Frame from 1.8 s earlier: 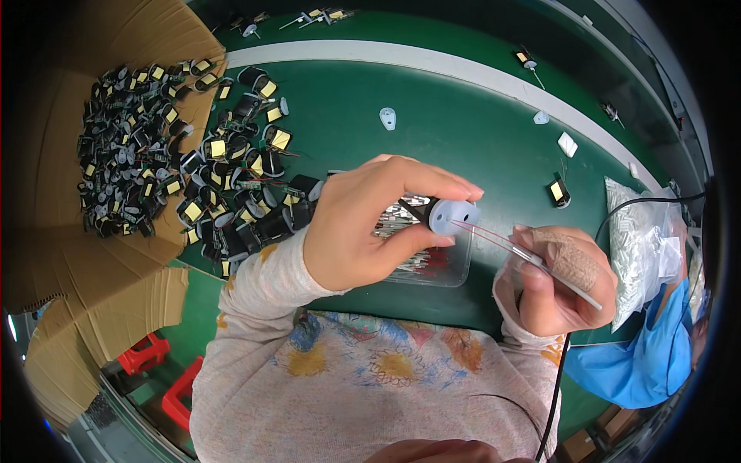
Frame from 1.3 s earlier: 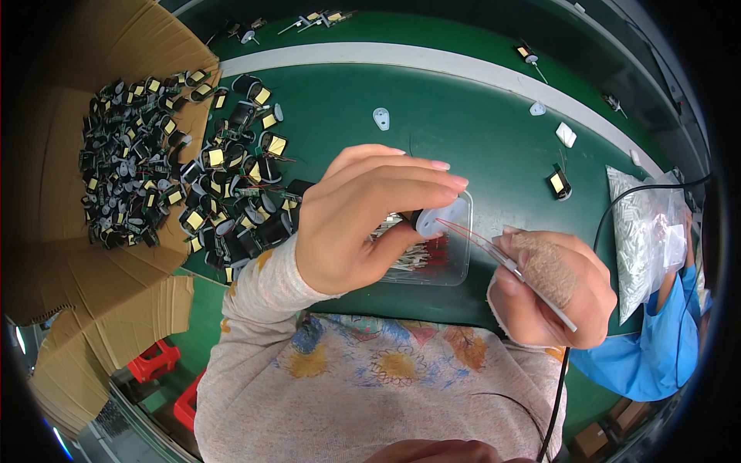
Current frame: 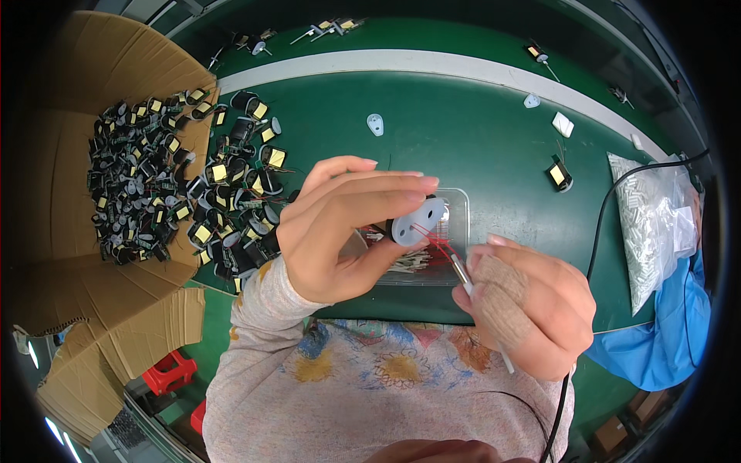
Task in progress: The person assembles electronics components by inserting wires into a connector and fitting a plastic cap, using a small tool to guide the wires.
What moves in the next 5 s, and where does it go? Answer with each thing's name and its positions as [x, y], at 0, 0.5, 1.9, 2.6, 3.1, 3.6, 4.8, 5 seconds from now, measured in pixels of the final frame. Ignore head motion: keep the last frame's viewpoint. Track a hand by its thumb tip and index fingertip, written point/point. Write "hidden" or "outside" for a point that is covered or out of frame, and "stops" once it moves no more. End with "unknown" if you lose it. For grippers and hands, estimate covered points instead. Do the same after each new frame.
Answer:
black battery module with grey cap: [405, 223] [402, 219] [471, 33] [500, 44] stops
metal probe with red wires: [476, 301] [459, 221] hidden [524, 46] stops
black battery module with grey cap: hidden hidden hidden hidden hidden [226, 50] [357, 117] [377, 168]
metal probe with red wires: hidden hidden hidden hidden hidden hidden [435, 168] [492, 126]
left hand: [415, 227]/[415, 197] [426, 247]/[409, 216] [271, 132]/[264, 126] [290, 130]/[274, 112] [303, 89]/[301, 99] [218, 22]/[232, 33] [347, 121]/[366, 88] [364, 179]/[405, 154]
right hand: [459, 283]/[482, 282] [466, 239]/[470, 215] [483, 43]/[487, 29] [403, 246]/[385, 233] [408, 242]/[397, 227] [381, 232]/[378, 224] [442, 167]/[425, 138] [511, 117]/[500, 88]

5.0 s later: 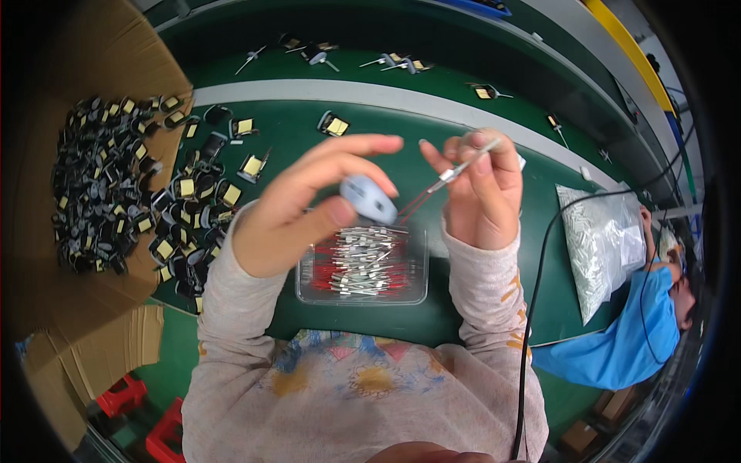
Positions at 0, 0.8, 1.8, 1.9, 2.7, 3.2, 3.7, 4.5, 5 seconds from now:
black battery module with grey cap: [365, 199] [380, 250] [397, 230] [398, 230] [403, 234] [400, 234] [407, 243] [511, 219] [511, 219]
black battery module with grey cap: [333, 124] [333, 124] [333, 124] [333, 124] [333, 124] [333, 124] [333, 124] [332, 125] [381, 138]
metal probe with red wires: [461, 168] [450, 207] [506, 235] [507, 240] [495, 305] [532, 308] [501, 338] [497, 296] [465, 284]
left hand: [358, 209]/[386, 188] [396, 266]/[420, 244] [407, 259]/[407, 210] [406, 258]/[406, 209] [408, 279]/[396, 210] [412, 288]/[399, 209] [413, 279]/[410, 219] [309, 119]/[325, 111] [398, 148]/[390, 119]
right hand: [479, 161]/[471, 136] [430, 235]/[429, 190] [470, 240]/[502, 223] [467, 242]/[501, 226] [452, 286]/[493, 271] [478, 321]/[516, 279] [498, 355]/[506, 332] [499, 310]/[491, 303] [466, 318]/[450, 287]

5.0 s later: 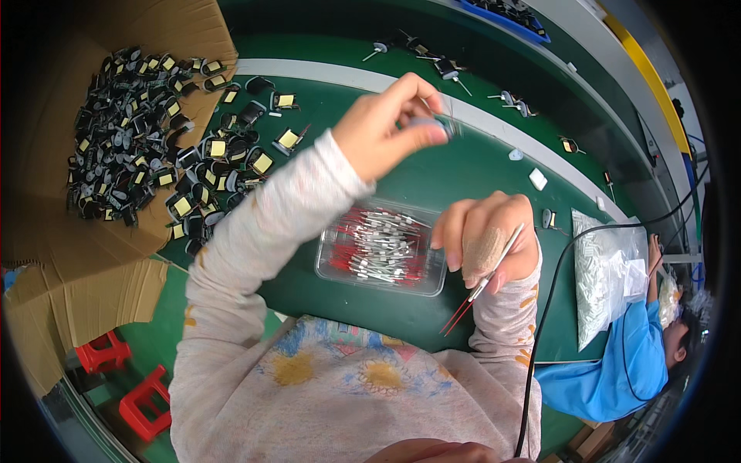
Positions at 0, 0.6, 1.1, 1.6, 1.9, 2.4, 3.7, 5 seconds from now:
black battery module with grey cap: [428, 127] [431, 182] [438, 206] [433, 206] [431, 206] [430, 209] [434, 217] [425, 73]
metal probe with red wires: [493, 269] [512, 261] [550, 241] [539, 249] [527, 250] [516, 268] [480, 220] [444, 86]
left hand: [441, 140]/[437, 113] [443, 218]/[447, 163] [454, 259]/[459, 202] [448, 247]/[466, 197] [449, 241]/[461, 195] [445, 243]/[460, 194] [438, 242]/[434, 213] [275, 143]/[280, 131]
right hand: [491, 302]/[479, 270] [523, 302]/[513, 270] [505, 252]/[531, 242] [500, 259]/[530, 242] [490, 252]/[521, 242] [475, 270]/[503, 256] [476, 244]/[480, 211] [445, 94]/[447, 70]

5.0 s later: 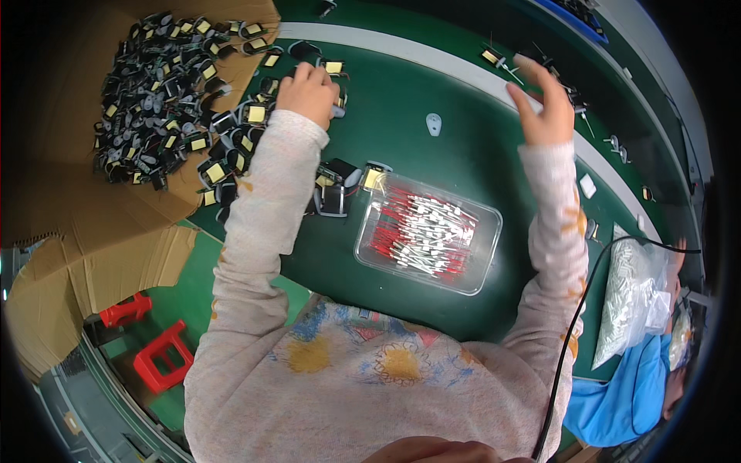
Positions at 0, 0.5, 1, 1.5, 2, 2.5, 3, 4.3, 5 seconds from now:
black battery module with grey cap: [330, 110] [444, 125] [462, 138] [480, 152] [502, 256] [505, 238] [537, 240] [565, 250] [567, 259]
metal probe with red wires: hidden hidden hidden [469, 223] [554, 224] [597, 243] [591, 283] [555, 314] [548, 306]
left hand: [323, 111]/[330, 99] [447, 132]/[448, 117] [439, 152]/[453, 108] [460, 163]/[467, 111] [465, 297]/[494, 253] [475, 275]/[500, 234] [487, 250]/[507, 218] [482, 239]/[498, 213] [478, 245]/[501, 217]
right hand: [512, 85]/[517, 61] [427, 218]/[410, 197] [430, 220]/[418, 196] [446, 224]/[443, 195] [562, 223]/[586, 183] [576, 245]/[593, 225] [549, 272]/[580, 265] [512, 300]/[547, 296] [505, 282]/[539, 287]

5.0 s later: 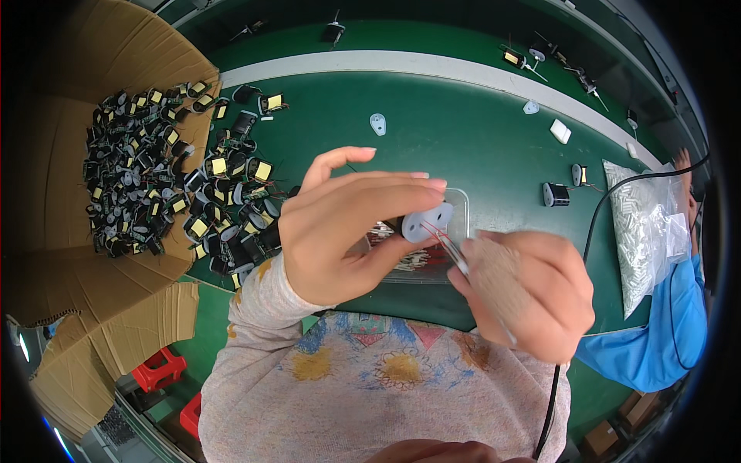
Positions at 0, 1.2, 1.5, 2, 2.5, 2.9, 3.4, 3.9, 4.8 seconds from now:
black battery module with grey cap: [415, 223] [391, 158] [463, 34] [558, 73] stops
metal probe with red wires: [472, 281] [442, 149] [507, 114] [576, 82] stops
black battery module with grey cap: [272, 103] [272, 103] [276, 102] [272, 76] [330, 131] [332, 162] [385, 216] [387, 220] [415, 200]
metal probe with red wires: hidden hidden hidden hidden hidden [422, 224] [439, 195] [482, 183] [546, 248]
left hand: [422, 230]/[424, 195] [411, 172]/[397, 143] [272, 104]/[262, 86] [283, 89]/[274, 74] [354, 144]/[332, 113] [376, 192]/[351, 138] [396, 246]/[404, 205] [404, 266]/[415, 215] [430, 226]/[413, 172]
right hand: [461, 261]/[484, 257] [444, 160]/[438, 146] [472, 41]/[473, 30] [424, 214]/[412, 189] [441, 222]/[417, 180] [438, 224]/[417, 162] [460, 202]/[448, 130] [444, 196]/[456, 168] [495, 244]/[528, 229]

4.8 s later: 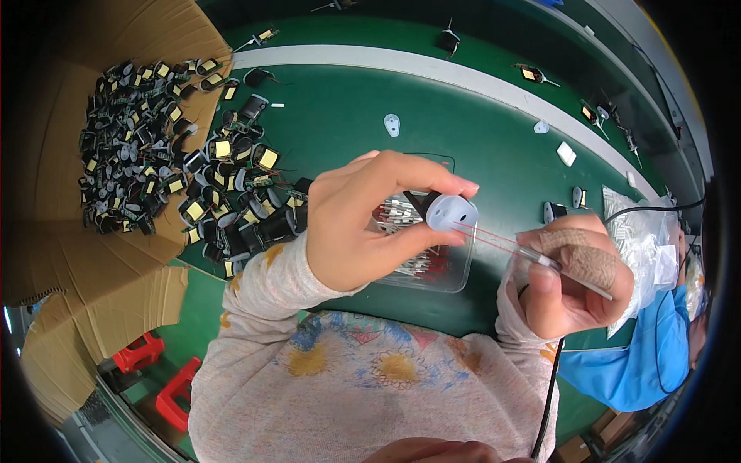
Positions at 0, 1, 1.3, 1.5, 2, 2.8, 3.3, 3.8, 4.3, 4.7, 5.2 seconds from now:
black battery module with grey cap: [440, 211] [454, 209] [454, 209] [453, 209] [450, 225] [454, 232] [438, 223] [406, 63] [447, 52] stops
metal probe with red wires: [558, 269] [505, 269] [502, 276] [492, 280] [513, 241] [498, 238] [529, 243] [440, 61] [422, 63] stops
black battery module with grey cap: [252, 108] [252, 108] [252, 108] [252, 108] [252, 108] [252, 108] [252, 108] [252, 108] [256, 101] [316, 64] [395, 230]
left hand: [446, 235]/[441, 183] [438, 219]/[437, 184] [435, 218]/[435, 183] [440, 217]/[434, 184] [449, 242]/[434, 202] [450, 229]/[435, 212] [443, 206]/[420, 176] [359, 93]/[332, 62] [263, 101]/[246, 92] [334, 72]/[311, 39] [396, 258]/[415, 218]
right hand: [512, 260]/[545, 250] [485, 262]/[519, 267] [478, 264]/[513, 279] [467, 268]/[499, 283] [482, 237]/[497, 227] [470, 229]/[478, 212] [473, 194]/[479, 179] [460, 56]/[457, 55] [456, 88]/[455, 60] [422, 238]/[412, 220] [469, 213]/[461, 154]

